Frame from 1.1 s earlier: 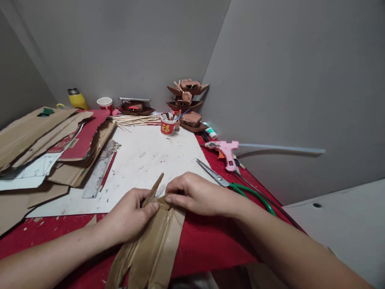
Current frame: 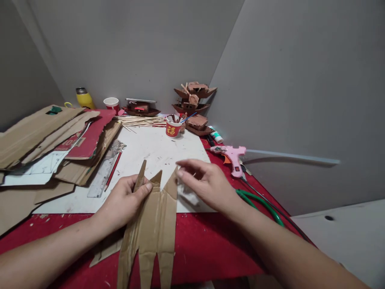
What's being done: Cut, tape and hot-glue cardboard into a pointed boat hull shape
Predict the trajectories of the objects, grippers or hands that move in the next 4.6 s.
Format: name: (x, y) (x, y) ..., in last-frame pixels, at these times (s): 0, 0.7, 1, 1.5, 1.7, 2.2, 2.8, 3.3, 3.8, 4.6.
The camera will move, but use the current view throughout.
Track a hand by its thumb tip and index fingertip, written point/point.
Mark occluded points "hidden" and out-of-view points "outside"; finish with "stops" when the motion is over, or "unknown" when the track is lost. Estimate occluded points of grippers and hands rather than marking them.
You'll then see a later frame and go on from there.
pointed cardboard boat hull cutout: (152, 225) (155, 230) (153, 228) (153, 225) (152, 226) (152, 228) (152, 227) (153, 227) (152, 226) (152, 242)
left hand: (158, 185)/(154, 193) (163, 194)/(157, 203) (161, 193)/(156, 201) (160, 190)/(158, 196) (159, 191)/(158, 195) (159, 194)/(158, 200) (160, 194)/(157, 198) (158, 190)/(151, 192) (150, 178)/(149, 164) (151, 198)/(156, 200)
right hand: (176, 174)/(174, 170) (168, 197)/(167, 203) (167, 198)/(166, 202) (166, 193)/(168, 198) (166, 189)/(166, 194) (167, 191)/(167, 198) (170, 199)/(170, 204) (171, 197)/(174, 208) (169, 197)/(172, 205) (162, 205)/(170, 215)

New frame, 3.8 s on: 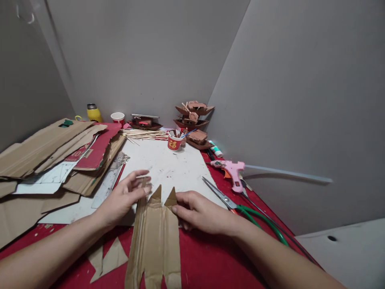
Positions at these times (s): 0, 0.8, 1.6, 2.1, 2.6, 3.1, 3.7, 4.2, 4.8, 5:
pointed cardboard boat hull cutout: (155, 239) (155, 257) (155, 250) (161, 210) (161, 222) (164, 235) (168, 239) (172, 243) (171, 250) (174, 245)
left hand: (154, 190)/(153, 176) (155, 210)/(159, 212) (153, 204)/(163, 196) (159, 195)/(164, 192) (161, 202)/(168, 201) (165, 204)/(169, 190) (166, 208)/(171, 204) (170, 213)/(178, 206) (174, 209)/(181, 215) (174, 211)/(182, 215)
right hand: (171, 210)/(175, 218) (165, 218)/(173, 228) (163, 213)/(168, 224) (175, 185)/(178, 194) (170, 192)/(167, 195) (165, 199)/(169, 209) (167, 199)/(168, 205) (166, 198)/(161, 197) (165, 197)/(162, 205) (171, 191)/(168, 199)

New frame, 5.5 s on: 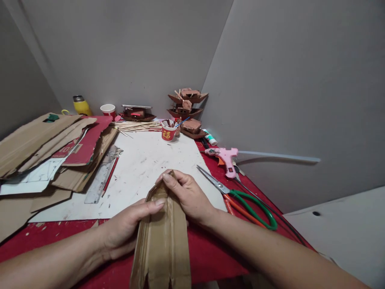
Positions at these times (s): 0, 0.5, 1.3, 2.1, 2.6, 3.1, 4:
pointed cardboard boat hull cutout: (162, 239) (160, 242) (155, 223) (154, 236) (151, 230) (157, 237) (162, 240)
left hand: (168, 201)/(182, 206) (165, 205)/(185, 222) (159, 198)/(161, 188) (161, 203)/(159, 209) (158, 197)/(161, 199) (161, 202)/(168, 197) (165, 199)/(174, 196)
right hand: (163, 175)/(161, 188) (162, 176)/(165, 192) (161, 198)/(154, 196) (166, 208)/(164, 213) (162, 195)/(171, 205) (160, 196)/(169, 206) (159, 194)/(169, 208)

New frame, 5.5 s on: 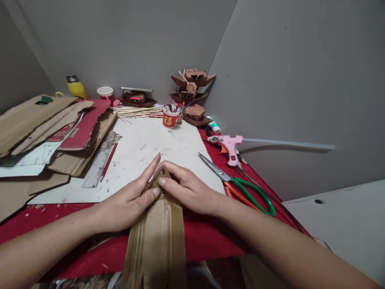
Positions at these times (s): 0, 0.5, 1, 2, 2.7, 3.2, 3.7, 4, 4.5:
pointed cardboard boat hull cutout: (158, 237) (158, 240) (149, 213) (143, 221) (139, 235) (151, 212) (151, 214) (154, 218) (163, 220)
left hand: (162, 188)/(158, 157) (165, 190)/(159, 157) (146, 165)/(168, 175) (153, 175)/(173, 210) (167, 198)/(174, 212) (144, 197)/(145, 201) (146, 195)/(147, 201) (143, 201)/(147, 208) (145, 214)/(148, 214)
right hand: (159, 180)/(156, 182) (159, 182)/(158, 187) (172, 160)/(170, 163) (162, 180)/(155, 167) (162, 188)/(152, 185) (168, 190)/(170, 192) (160, 192)/(162, 194) (161, 195)/(163, 199) (165, 203)/(169, 208)

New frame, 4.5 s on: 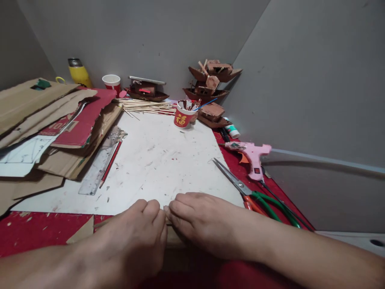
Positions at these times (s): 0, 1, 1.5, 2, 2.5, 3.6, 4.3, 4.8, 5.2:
pointed cardboard boat hull cutout: (171, 245) (151, 231) (144, 203) (153, 197) (152, 193) (156, 182) (166, 167) (170, 165) (173, 172)
left hand: (150, 235)/(153, 233) (134, 217)/(133, 218) (137, 186)/(137, 186) (137, 225)/(146, 224) (138, 210)/(140, 214) (135, 181)/(130, 151) (151, 130)/(163, 129) (166, 121)/(170, 118) (181, 127)/(170, 117)
right hand: (175, 223)/(178, 228) (177, 202)/(177, 204) (170, 238)/(165, 220) (169, 212)/(167, 213) (164, 205)/(165, 205) (172, 197)/(169, 180) (167, 197)/(168, 163) (168, 195)/(178, 151) (170, 196)/(177, 148)

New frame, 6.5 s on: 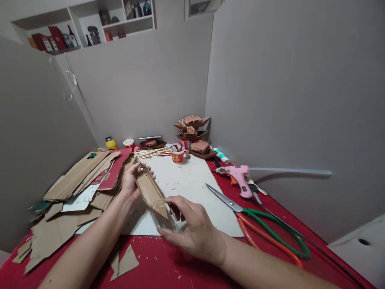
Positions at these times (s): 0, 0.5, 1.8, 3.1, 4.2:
pointed cardboard boat hull cutout: (151, 193) (153, 194) (158, 197) (166, 173) (174, 231)
left hand: (141, 165)/(143, 165) (141, 165)/(144, 167) (146, 168)/(150, 169) (142, 164)/(146, 165) (164, 199)/(167, 202)
right hand: (161, 230)/(163, 204) (169, 218)/(165, 204) (177, 227)/(161, 219) (191, 168)/(194, 172) (173, 203)/(170, 203)

